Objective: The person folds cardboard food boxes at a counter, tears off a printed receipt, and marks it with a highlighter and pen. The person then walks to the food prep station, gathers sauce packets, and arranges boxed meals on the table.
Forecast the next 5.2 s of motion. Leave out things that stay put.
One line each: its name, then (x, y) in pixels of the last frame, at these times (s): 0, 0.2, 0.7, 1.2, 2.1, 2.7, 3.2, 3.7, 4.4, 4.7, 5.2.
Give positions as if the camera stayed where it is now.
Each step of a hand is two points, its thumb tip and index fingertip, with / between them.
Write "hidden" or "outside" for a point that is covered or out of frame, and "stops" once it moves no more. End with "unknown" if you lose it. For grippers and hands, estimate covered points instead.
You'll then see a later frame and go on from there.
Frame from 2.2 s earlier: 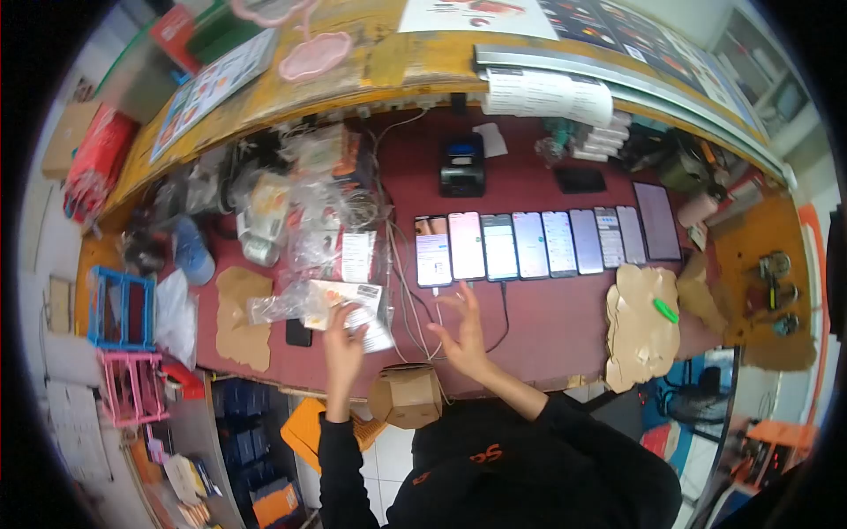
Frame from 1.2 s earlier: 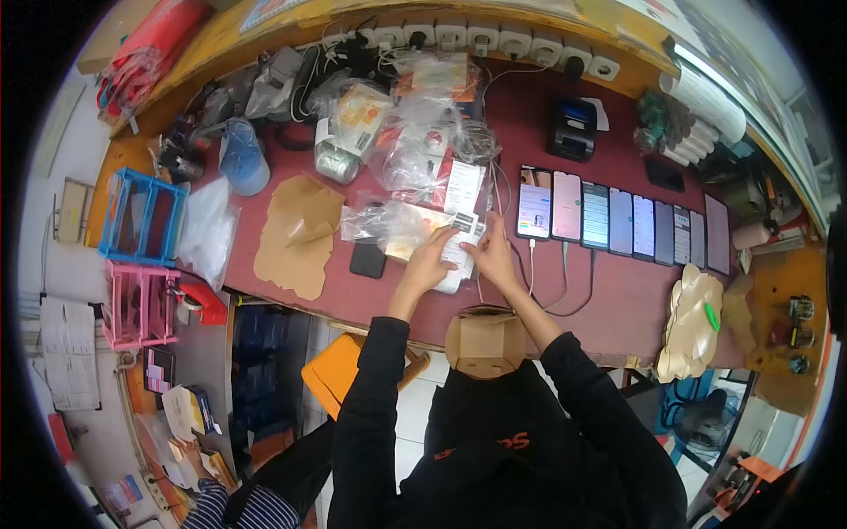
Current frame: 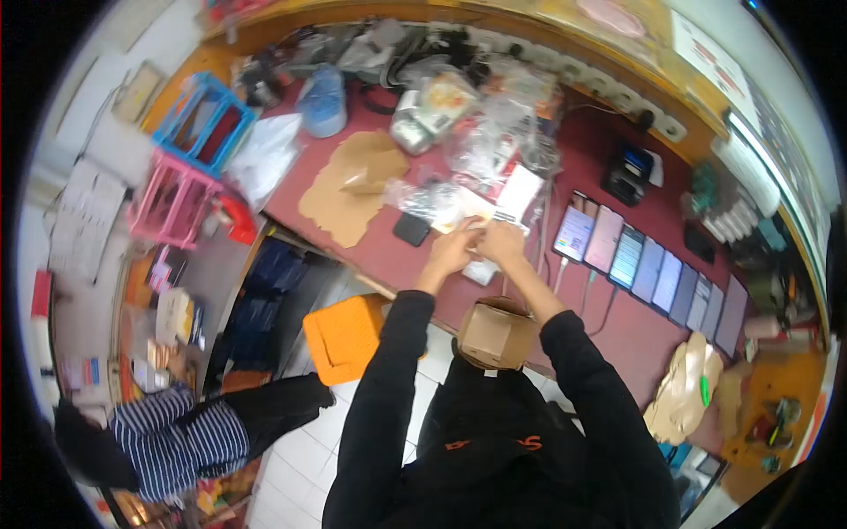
left hand: (480, 256)/(487, 228) (476, 254)/(486, 226) (405, 373)/(403, 367) (375, 469)/(375, 464) (368, 467)/(370, 462) (373, 493)/(379, 486) (413, 487)/(415, 479) (501, 469)/(498, 460) outside (651, 528)/(660, 510) (669, 435)/(669, 424)
right hand: (474, 239)/(490, 234) (489, 247)/(514, 233) (536, 286)/(538, 288) outside (371, 448)/(372, 444) (404, 483)/(416, 466) (463, 498)/(464, 494) (571, 471)/(570, 462) (699, 417)/(700, 410) (696, 397)/(696, 388) (730, 403)/(738, 401)

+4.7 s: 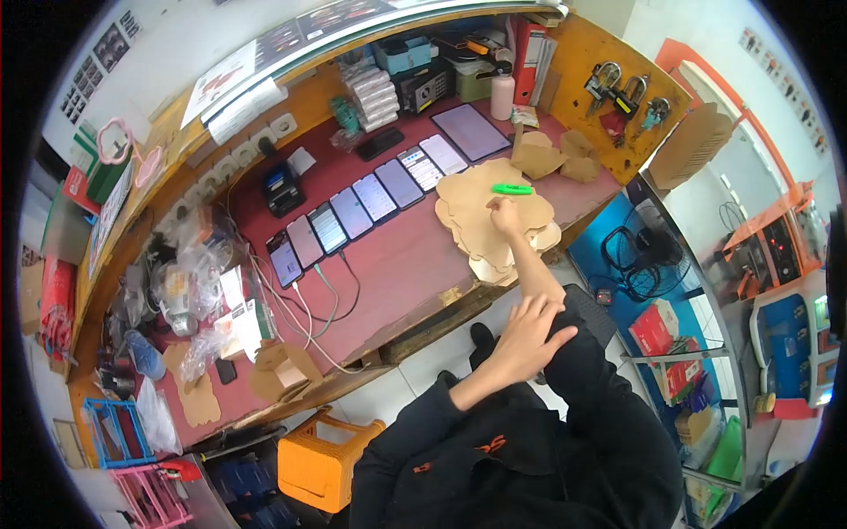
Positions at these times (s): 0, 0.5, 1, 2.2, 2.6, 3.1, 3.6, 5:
brown cardboard food box: (536, 155) (534, 150) (485, 203) (524, 295) (504, 306) (506, 297) (512, 292) (513, 307)
left hand: (568, 326)/(557, 303) (487, 258)/(484, 252) (464, 206)/(434, 183) (520, 294)/(502, 276) (493, 326)/(466, 332) (501, 306)/(470, 322) (508, 298)/(490, 294) (507, 307)/(505, 297)
right hand: (495, 205)/(487, 201) (541, 159)/(546, 148) (527, 232)/(514, 231) (518, 275)/(494, 273) (480, 283)/(473, 288) (488, 276)/(480, 275) (504, 262)/(502, 270) (546, 269)/(546, 266)

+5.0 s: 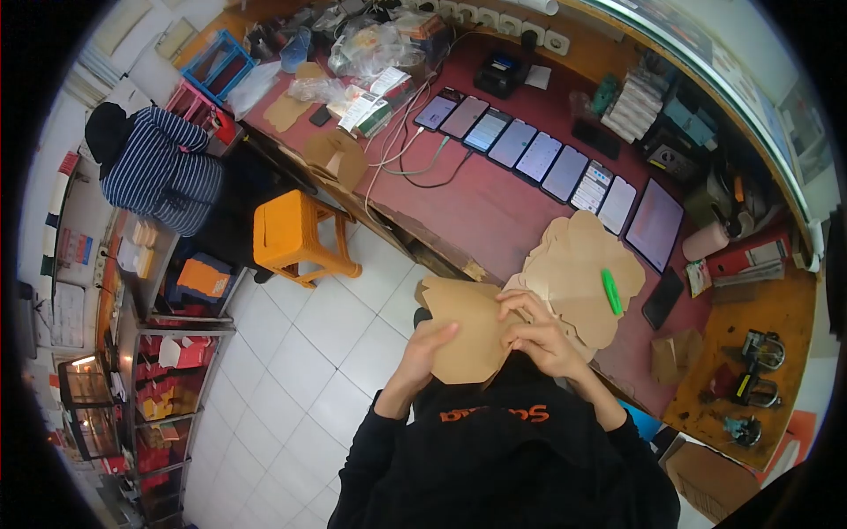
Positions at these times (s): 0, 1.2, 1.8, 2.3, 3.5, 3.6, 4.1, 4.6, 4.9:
brown cardboard food box: (464, 331) (497, 335) (512, 337) (511, 322) (502, 330) (493, 298) (536, 252) (535, 280) (489, 250)
left hand: (449, 317)/(469, 316) (522, 348)/(517, 301) (505, 326)/(510, 288) (496, 318)/(495, 288) (511, 340)/(511, 303) (493, 306)/(486, 275) (498, 294)/(502, 235) (508, 312)/(484, 228) (471, 274)/(467, 235)
right hand: (507, 348)/(510, 347) (535, 309)/(514, 282) (539, 300)/(537, 290) (551, 296)/(551, 283) (526, 319)/(527, 293) (522, 333)/(511, 298) (533, 303)/(565, 251) (542, 332)/(553, 271) (680, 349)/(703, 347)

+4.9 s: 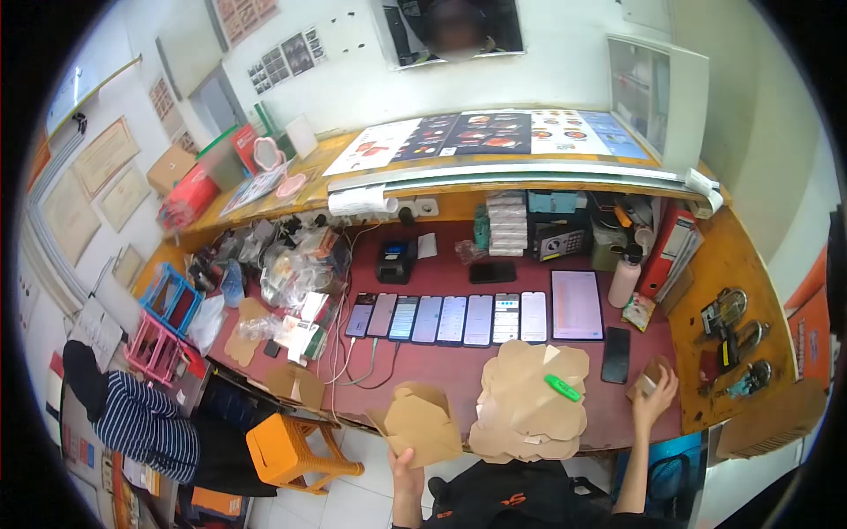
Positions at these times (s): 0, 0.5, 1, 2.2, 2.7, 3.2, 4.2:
brown cardboard food box: (421, 425) (435, 404) (448, 383) (515, 393) (513, 396) (526, 383) (531, 391)
brown cardboard food box: (648, 384) (634, 369) (506, 396) (513, 409) (514, 408) (524, 395) (523, 398)
left hand: (412, 447)/(403, 420) (426, 428)/(423, 399) (439, 406)/(432, 386) (494, 422)/(479, 386) (491, 401)/(478, 377) (438, 401)/(428, 368) (313, 299)/(312, 283)
right hand: (644, 385)/(662, 366) (640, 389)/(644, 384) (522, 416)/(522, 414) (527, 409)/(531, 367) (520, 413)/(522, 383) (542, 373)/(543, 370) (368, 379)/(371, 380)

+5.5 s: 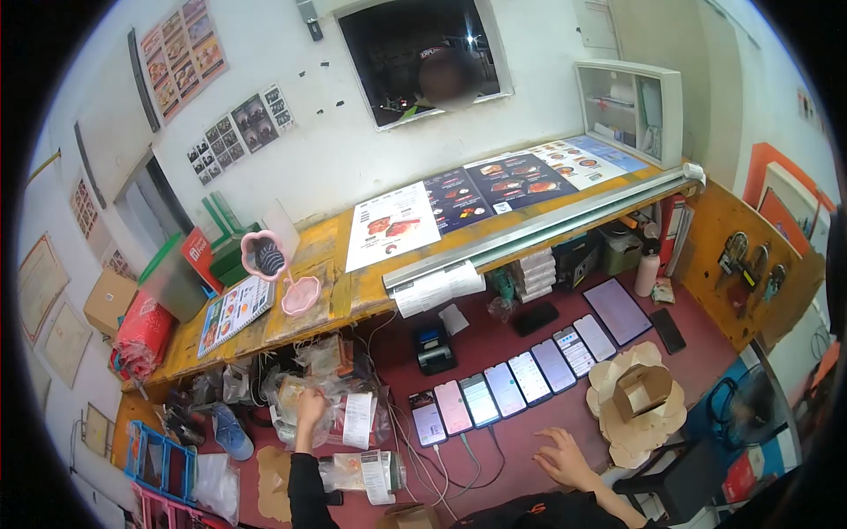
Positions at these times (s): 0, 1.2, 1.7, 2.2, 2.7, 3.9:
bagged meal box with receipt: (360, 472) (360, 472) (360, 472) (360, 472) (361, 464) (349, 422)
bagged red meal box with receipt: (349, 418) (532, 450) (569, 304) (508, 164) (485, 186) hidden
left hand: (322, 395)/(321, 392) (536, 457)/(533, 452) (456, 448)/(452, 446) (347, 495)/(342, 493) (389, 481)/(350, 460) (380, 436)/(353, 415)
right hand: (537, 458)/(540, 453) (552, 425)/(550, 417) (626, 282)/(606, 263) (524, 146)/(541, 150) (514, 178)/(536, 147) (628, 375)/(630, 359)

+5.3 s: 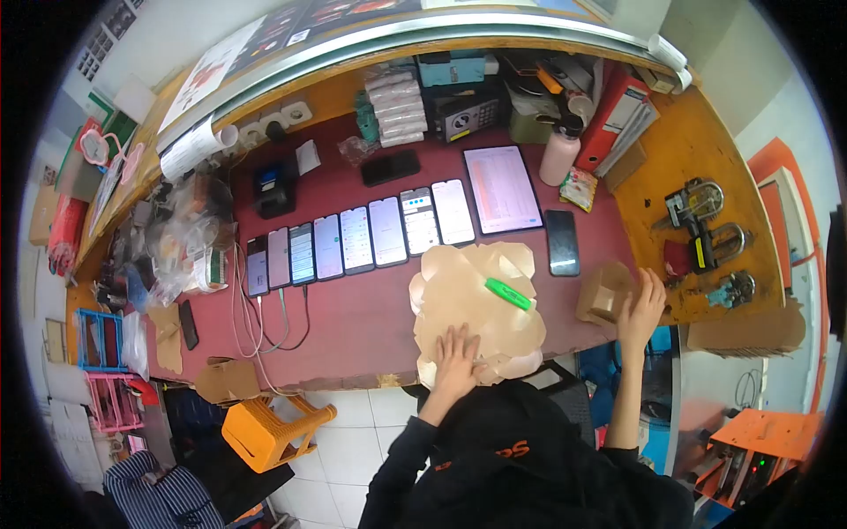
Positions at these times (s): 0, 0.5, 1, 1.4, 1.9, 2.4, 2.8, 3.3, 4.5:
green highlighter: (508, 294) (462, 321) (455, 335) (380, 332) (374, 342) stops
flat cardboard box blank: (476, 311) (476, 311) (476, 311) (476, 311) (476, 311) (476, 311) (476, 311) (476, 311) (536, 288)
left hand: (482, 361)/(476, 334) (467, 353)/(441, 329) (453, 345)/(443, 333) (386, 345)/(370, 343) (429, 284)/(419, 264) (428, 260)/(422, 243) (316, 291)/(295, 278) (312, 285)/(293, 267) (532, 372)/(536, 365)
right hand: (634, 290)/(644, 266) (474, 330)/(467, 317) (479, 353)/(479, 340) (502, 361)/(497, 343) (521, 370)/(529, 360) (526, 365)/(523, 356) (523, 367)/(512, 349) (518, 367)/(509, 353) (560, 363)/(581, 345)

